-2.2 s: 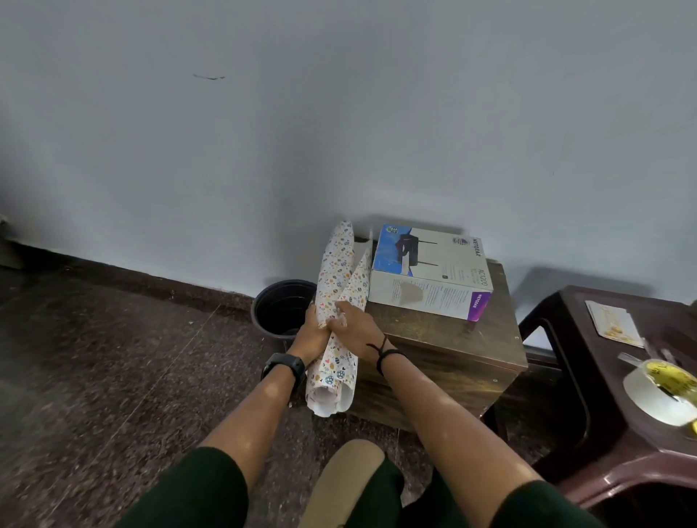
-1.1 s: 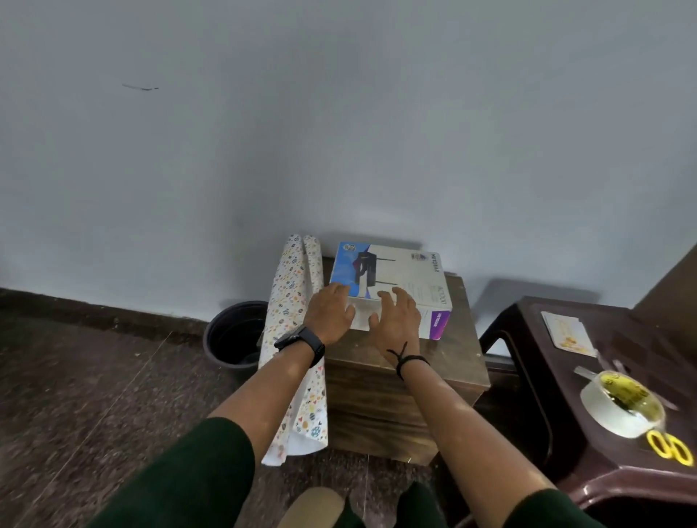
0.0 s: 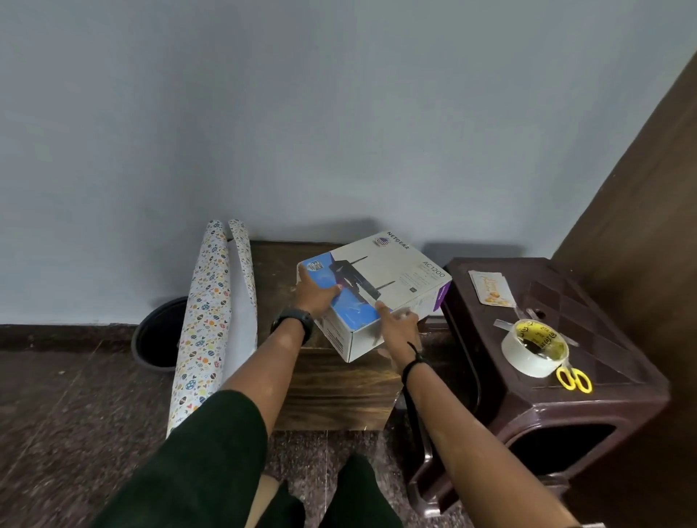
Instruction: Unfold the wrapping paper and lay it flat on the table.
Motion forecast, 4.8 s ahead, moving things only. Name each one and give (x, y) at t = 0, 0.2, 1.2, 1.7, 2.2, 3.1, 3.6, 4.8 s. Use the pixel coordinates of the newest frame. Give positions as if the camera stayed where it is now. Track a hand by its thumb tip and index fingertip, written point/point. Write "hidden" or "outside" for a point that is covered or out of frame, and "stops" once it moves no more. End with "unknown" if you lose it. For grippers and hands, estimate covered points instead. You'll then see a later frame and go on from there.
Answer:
white and blue router box: (372, 290) (370, 288) (557, 241) (552, 263) stops
white wrapping paper with colorful pattern: (215, 324) (215, 324) (215, 324) (215, 324) (215, 324) (227, 338) (252, 332) (322, 323)
left hand: (340, 289)/(310, 269) (340, 288)/(307, 266) (552, 246)/(526, 231) (530, 279)/(530, 254) (495, 258)/(493, 235) (228, 323)/(224, 310) (246, 350)/(219, 308) (288, 323)/(273, 308)
right hand: (377, 303)/(394, 314) (368, 307)/(387, 311) (584, 247)/(624, 242) (590, 276)/(597, 269) (511, 250)/(509, 253) (239, 327)/(244, 319) (289, 322)/(287, 304) (335, 328)/(332, 310)

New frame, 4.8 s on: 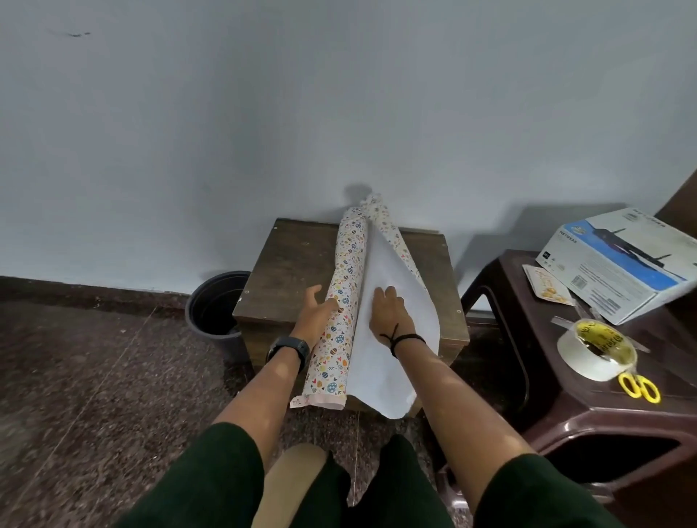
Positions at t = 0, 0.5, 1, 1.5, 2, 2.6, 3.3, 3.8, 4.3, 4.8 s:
white wrapping paper with colorful pattern: (368, 305) (367, 307) (372, 304) (375, 305) (370, 310) (388, 311) (413, 312) (410, 314) (414, 314) (402, 317)
left hand: (338, 302)/(322, 286) (352, 312)/(329, 285) (342, 309)/(326, 288) (335, 307)/(320, 285) (320, 307)/(307, 289) (326, 318)/(312, 300) (348, 303)/(342, 310) (329, 301)/(327, 307) (319, 298)/(320, 301) (289, 282)/(290, 297)
right hand: (382, 311)/(379, 293) (375, 309)/(399, 298) (385, 319)/(411, 305) (399, 324)/(426, 306) (405, 328)/(430, 306) (360, 321)/(377, 303) (398, 329)/(418, 308) (360, 311)/(353, 311) (339, 298)/(339, 286) (316, 293)/(311, 293)

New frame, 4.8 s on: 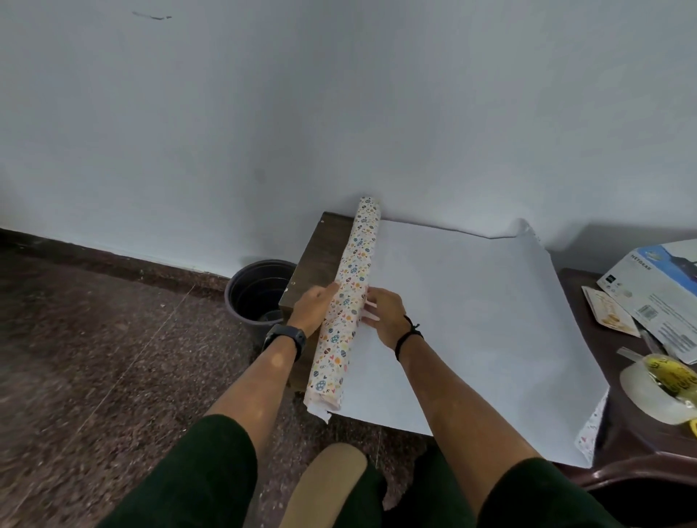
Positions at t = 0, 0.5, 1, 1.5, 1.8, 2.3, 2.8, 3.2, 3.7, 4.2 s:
white wrapping paper with colorful pattern: (452, 327) (441, 325) (432, 325) (426, 328) (424, 328) (425, 328) (422, 328) (422, 327) (424, 328) (417, 324)
left hand: (341, 278)/(338, 293) (301, 297)/(306, 300) (300, 274)/(293, 302) (265, 292)/(273, 301) (256, 298)/(265, 304) (277, 279)/(268, 282) (260, 274)/(261, 281) (229, 276)/(228, 272) (226, 282)/(238, 254) (240, 282)/(253, 241)
right hand: (365, 292)/(360, 291) (327, 298)/(338, 291) (320, 294)/(312, 292) (290, 298)/(297, 284) (282, 303)/(283, 289) (286, 294)/(284, 271) (261, 289)/(276, 266) (266, 303)/(272, 269) (293, 294)/(298, 280) (284, 283)/(288, 269)

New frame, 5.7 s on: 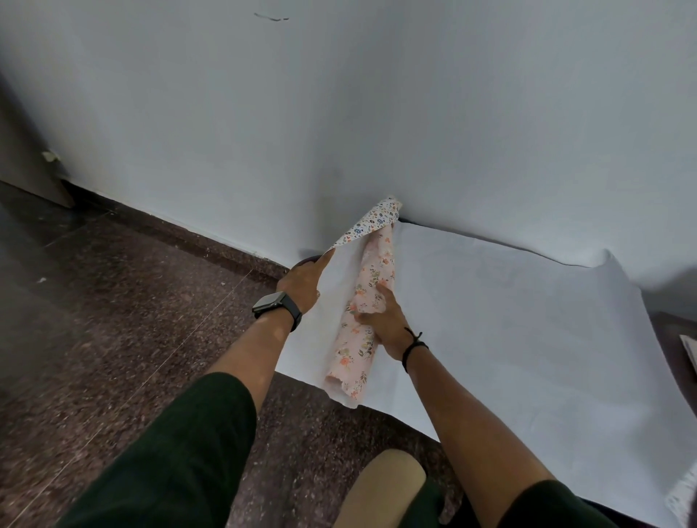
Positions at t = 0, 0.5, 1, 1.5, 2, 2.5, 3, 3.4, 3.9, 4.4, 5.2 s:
white wrapping paper with colorful pattern: (488, 354) (489, 356) (493, 357) (494, 367) (495, 368) (492, 363) (494, 365) (484, 360) (484, 352) (490, 355) (487, 345)
left hand: (315, 292)/(330, 246) (316, 296)/(329, 258) (317, 329)/(321, 280) (292, 312)/(307, 302) (296, 313)/(309, 304) (289, 314)/(309, 297) (306, 327)/(312, 301) (326, 319)/(334, 294) (346, 314)/(349, 289) (347, 315)/(350, 290) (352, 291)/(357, 289)
right hand: (354, 315)/(373, 286) (355, 314)/(377, 285) (327, 327)/(369, 316) (344, 342)/(352, 328) (352, 345)/(353, 329) (361, 344)/(357, 328) (352, 332)/(368, 323) (341, 296)/(370, 298) (355, 305)/(360, 298) (361, 308)/(361, 299) (377, 275)/(380, 272)

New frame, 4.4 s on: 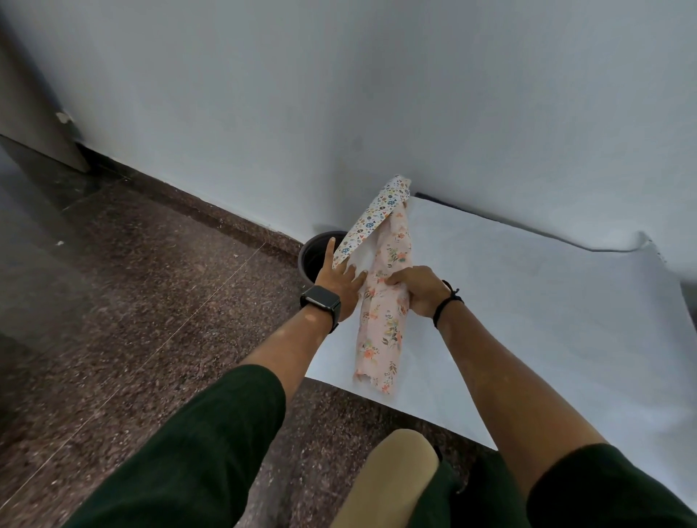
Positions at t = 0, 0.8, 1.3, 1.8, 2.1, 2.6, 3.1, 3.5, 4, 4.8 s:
white wrapping paper with colorful pattern: (515, 343) (515, 330) (508, 335) (498, 331) (503, 331) (504, 332) (506, 328) (504, 333) (505, 329) (493, 334)
pink floral wrapping paper roll: (388, 296) (393, 289) (381, 301) (375, 306) (379, 308) (371, 307) (345, 300) (344, 294) (341, 290) (359, 306)
left hand: (364, 294)/(368, 267) (371, 269)/(376, 266) (361, 261)/(367, 245) (361, 277)/(364, 255) (363, 276)/(366, 255) (363, 266)/(360, 266) (392, 268)/(366, 278) (370, 273)/(363, 271) (360, 268)/(358, 263) (397, 267)/(377, 250)
right hand: (380, 286)/(380, 278) (398, 253)/(401, 250) (386, 260)/(392, 255) (380, 263)/(384, 261) (388, 267)/(386, 264) (374, 257)/(375, 265) (387, 277)/(371, 271) (394, 273)/(384, 263) (395, 273)/(385, 264) (396, 232)/(391, 245)

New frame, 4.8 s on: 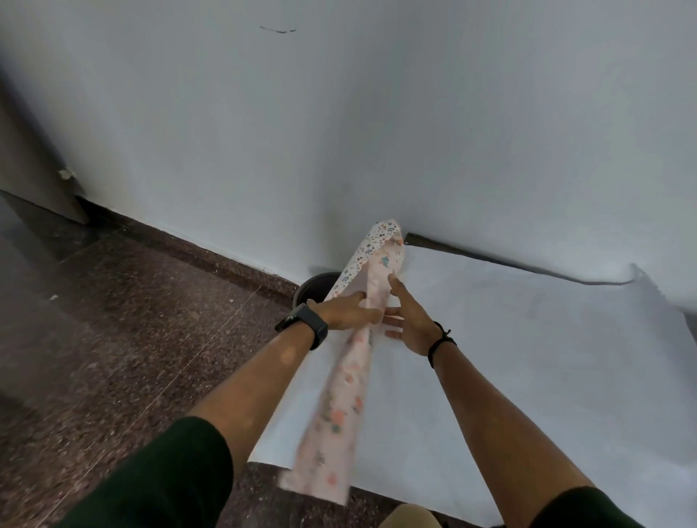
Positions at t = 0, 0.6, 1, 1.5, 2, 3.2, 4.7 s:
white wrapping paper with colorful pattern: (495, 386) (496, 372) (487, 363) (465, 359) stops
pink floral wrapping paper roll: (352, 359) (421, 353) (446, 350) (507, 349) (519, 366) (571, 404) outside
left hand: (388, 318)/(369, 297) (353, 278)/(357, 248) (339, 276)/(350, 247) (322, 272)/(341, 235) (437, 342)/(425, 314) (537, 320)/(515, 328) outside
right hand: (387, 280)/(382, 291) (410, 288)/(393, 290) (417, 292)/(409, 301) (468, 301)/(464, 297) (482, 306)/(487, 298) (542, 323)/(567, 314) outside

